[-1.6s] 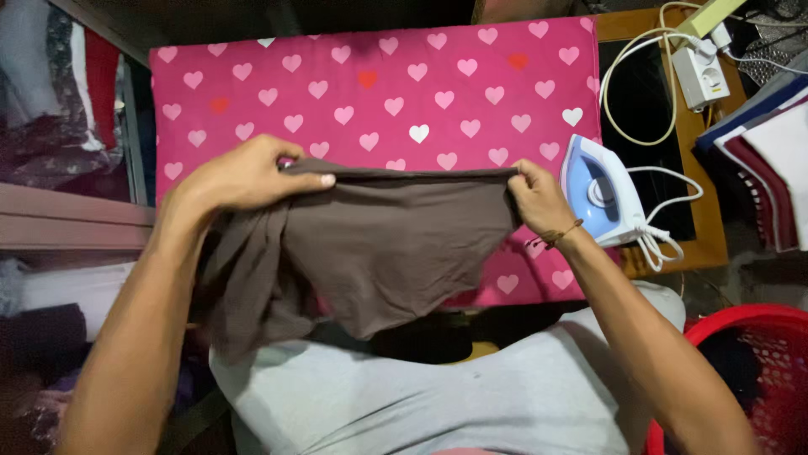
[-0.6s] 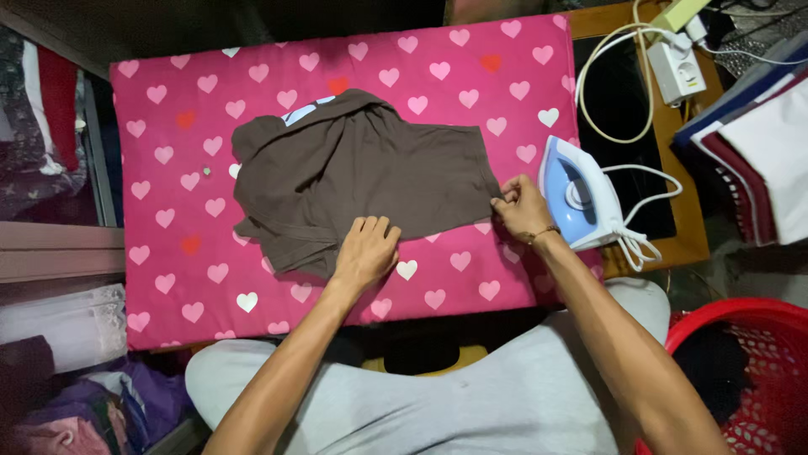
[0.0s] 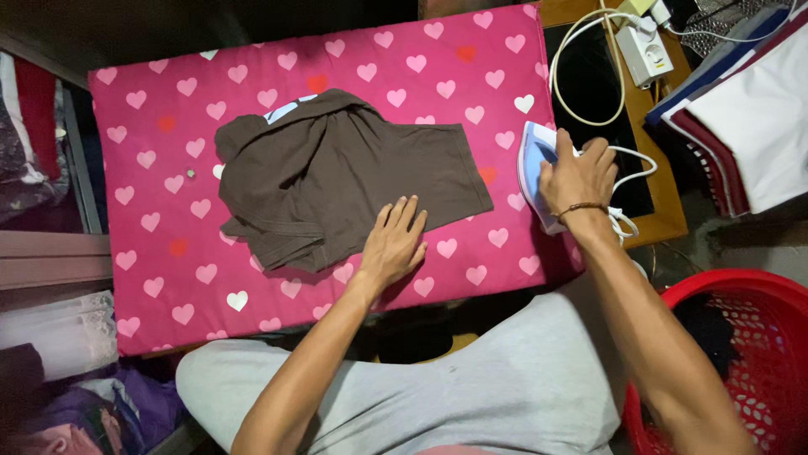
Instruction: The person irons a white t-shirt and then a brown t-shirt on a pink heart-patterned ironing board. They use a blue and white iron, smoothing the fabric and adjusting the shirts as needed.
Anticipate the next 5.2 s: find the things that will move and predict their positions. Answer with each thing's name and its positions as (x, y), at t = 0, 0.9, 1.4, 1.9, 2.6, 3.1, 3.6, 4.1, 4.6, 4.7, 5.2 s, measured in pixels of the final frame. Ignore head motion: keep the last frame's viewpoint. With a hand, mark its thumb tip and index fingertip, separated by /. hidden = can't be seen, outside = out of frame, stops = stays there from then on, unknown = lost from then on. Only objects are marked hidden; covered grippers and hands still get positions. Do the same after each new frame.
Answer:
blue and white iron: (550, 177) (436, 172) (426, 188) (423, 210) (418, 209) (420, 237) (419, 235) (497, 211) (486, 195) (473, 217) (488, 175)
left hand: (426, 244)/(423, 210) (399, 219)/(382, 187) (396, 218)/(380, 187) (393, 216)/(380, 187) (385, 213)/(378, 187) (380, 250)/(379, 234) (386, 241)/(381, 230) (431, 225)/(414, 188) (428, 227)/(411, 191) (427, 229)/(410, 192) (437, 222)/(419, 186)
right hand: (542, 164)/(561, 134) (437, 155)/(427, 128) (439, 180)/(419, 154) (425, 203)/(414, 179) (415, 199)/(410, 175) (416, 229)/(409, 204) (416, 227)/(407, 203) (497, 199)/(491, 172) (486, 176)/(486, 152) (473, 206)/(469, 180) (489, 156)/(484, 134)

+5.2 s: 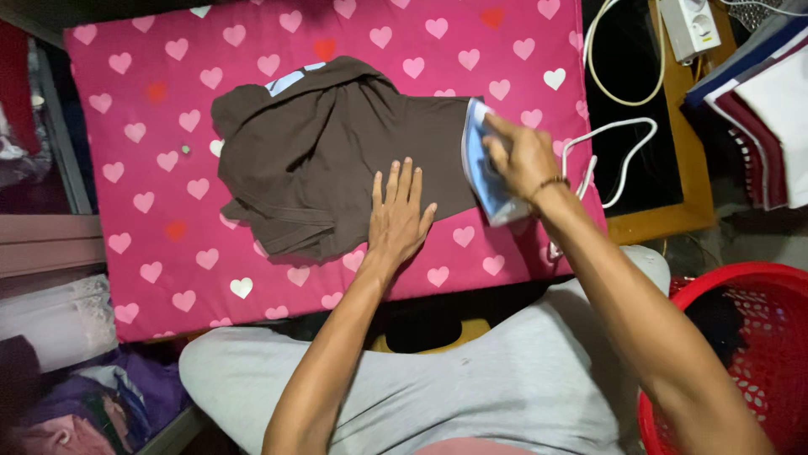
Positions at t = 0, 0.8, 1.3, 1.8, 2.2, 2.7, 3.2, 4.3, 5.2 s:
blue and white iron: (494, 162) (493, 198) (485, 159) (463, 146) (434, 183) (423, 195) (425, 181) (424, 189) (431, 218)
left hand: (434, 208)/(416, 169) (438, 205)/(418, 164) (436, 210)/(417, 169) (437, 210)/(418, 170) (400, 194)/(383, 163) (390, 191)/(381, 162) (384, 196)/(384, 166) (350, 201)/(366, 179) (335, 208)/(350, 192)
right hand: (494, 138)/(489, 113) (486, 181)/(483, 160) (481, 130)/(483, 104) (465, 122)/(463, 97) (434, 173)/(429, 148) (423, 183)/(417, 157) (430, 162)/(423, 140) (425, 151)/(429, 120) (434, 189)/(430, 166)

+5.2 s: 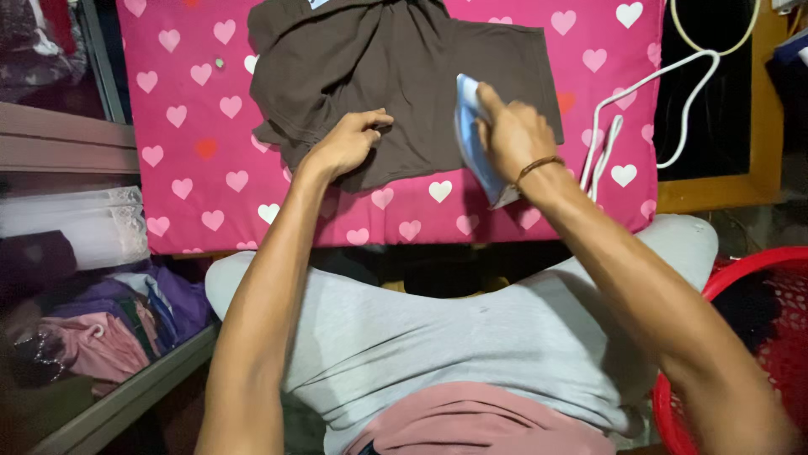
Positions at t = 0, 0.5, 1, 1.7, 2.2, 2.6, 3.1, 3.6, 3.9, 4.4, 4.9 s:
brown t-shirt: (381, 78) (381, 78) (383, 78) (381, 89) (395, 83) (384, 69) (405, 56) (384, 75) (387, 70) (431, 98) (446, 144)
blue and white iron: (485, 139) (502, 127) (530, 110) (516, 108) (603, 91) (627, 59) stops
left hand: (375, 137)/(391, 123) (379, 133)/(392, 121) (418, 138)/(412, 114) (434, 181)/(433, 134) (441, 165)/(441, 152) (481, 130)/(478, 115) (316, 117)/(313, 113) (281, 108)/(266, 93) (387, 170)/(384, 148) (466, 127)/(464, 134) (449, 87)/(444, 66)
right hand: (483, 124)/(482, 97) (499, 108)/(501, 72) (530, 81)/(530, 56) (511, 77)/(519, 41) (606, 68)/(619, 31) (487, 170)/(473, 100) (577, 13)/outside (415, 151)/(462, 148) (461, 117)/(477, 126) (483, 136)/(475, 115) (525, 118)/(524, 79)

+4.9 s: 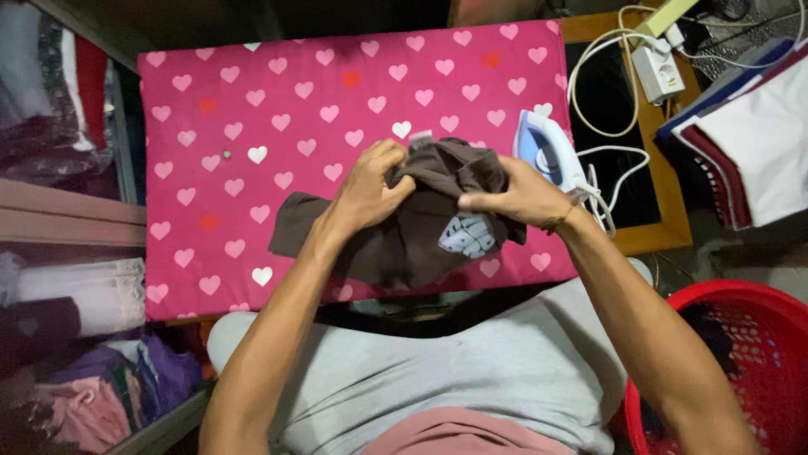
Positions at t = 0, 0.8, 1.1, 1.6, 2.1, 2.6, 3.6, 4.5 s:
brown t-shirt: (410, 221) (394, 221) (305, 103) (317, 138) (314, 154) (318, 165) stops
blue and white iron: (548, 154) (548, 154) (548, 154) (548, 154) (548, 154) (548, 154) (442, 185) (398, 185)
left hand: (407, 179)/(402, 164) (354, 225)/(341, 187) (239, 126)/(223, 80) (289, 196)/(285, 165) (369, 234)/(365, 223) (402, 240)/(401, 235) (380, 208)/(358, 180) (374, 205)/(362, 179)
right hand: (466, 199)/(465, 172) (482, 185)/(481, 178) (458, 101)/(450, 91) (441, 188)/(432, 176) (463, 181)/(460, 176) (476, 184)/(488, 178) (445, 184)/(439, 155) (398, 182)/(390, 156)

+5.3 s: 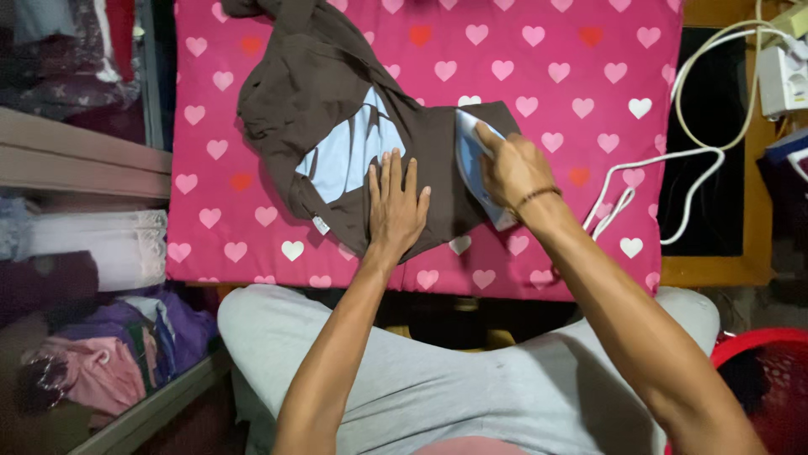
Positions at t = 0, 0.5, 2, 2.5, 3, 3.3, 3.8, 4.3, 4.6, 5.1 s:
brown t-shirt: (357, 133) (357, 133) (357, 133) (357, 133) (357, 133) (357, 133) (357, 133) (357, 133) (366, 119) (364, 127)
blue and white iron: (486, 168) (529, 151) (472, 197) (460, 168) (454, 151) (455, 177) (453, 144) (459, 214) (459, 181) (515, 179)
left hand: (427, 190)/(410, 159) (473, 207)/(463, 165) (426, 189)/(413, 160) (416, 184)/(410, 156) (413, 179)/(407, 153) (412, 180)/(406, 155) (412, 180)/(404, 153) (420, 209)/(412, 193) (420, 242)/(417, 226) (457, 227)/(452, 202)
right hand: (488, 156)/(479, 122) (536, 135)/(533, 103) (467, 187)/(462, 150) (453, 157)/(451, 123) (448, 136)/(445, 103) (443, 164)/(442, 132) (448, 124)/(445, 94) (453, 209)/(449, 175) (450, 168)/(449, 134) (530, 159)/(511, 136)

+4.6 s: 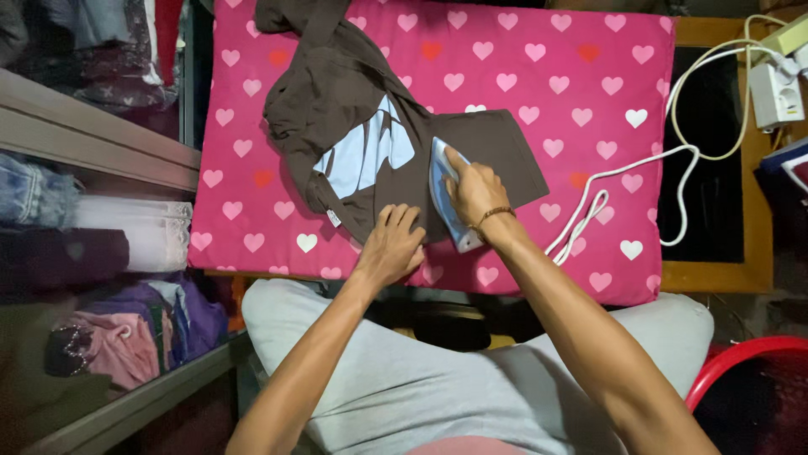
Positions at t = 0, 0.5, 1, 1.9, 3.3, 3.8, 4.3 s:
blue and white iron: (457, 193) (510, 193) (518, 220) (494, 169) (453, 178) (499, 198) (530, 212)
left hand: (421, 251)/(417, 235) (455, 237)/(450, 213) (469, 213)/(453, 172) (448, 204)/(441, 169) (418, 195)/(406, 160) (461, 217)/(446, 181) (478, 231)/(464, 190)
right hand: (448, 181)/(447, 151) (523, 174)/(505, 153) (520, 211)/(516, 183) (489, 156)/(489, 125) (448, 163)/(446, 131) (516, 187)/(496, 156) (528, 203)/(527, 171)

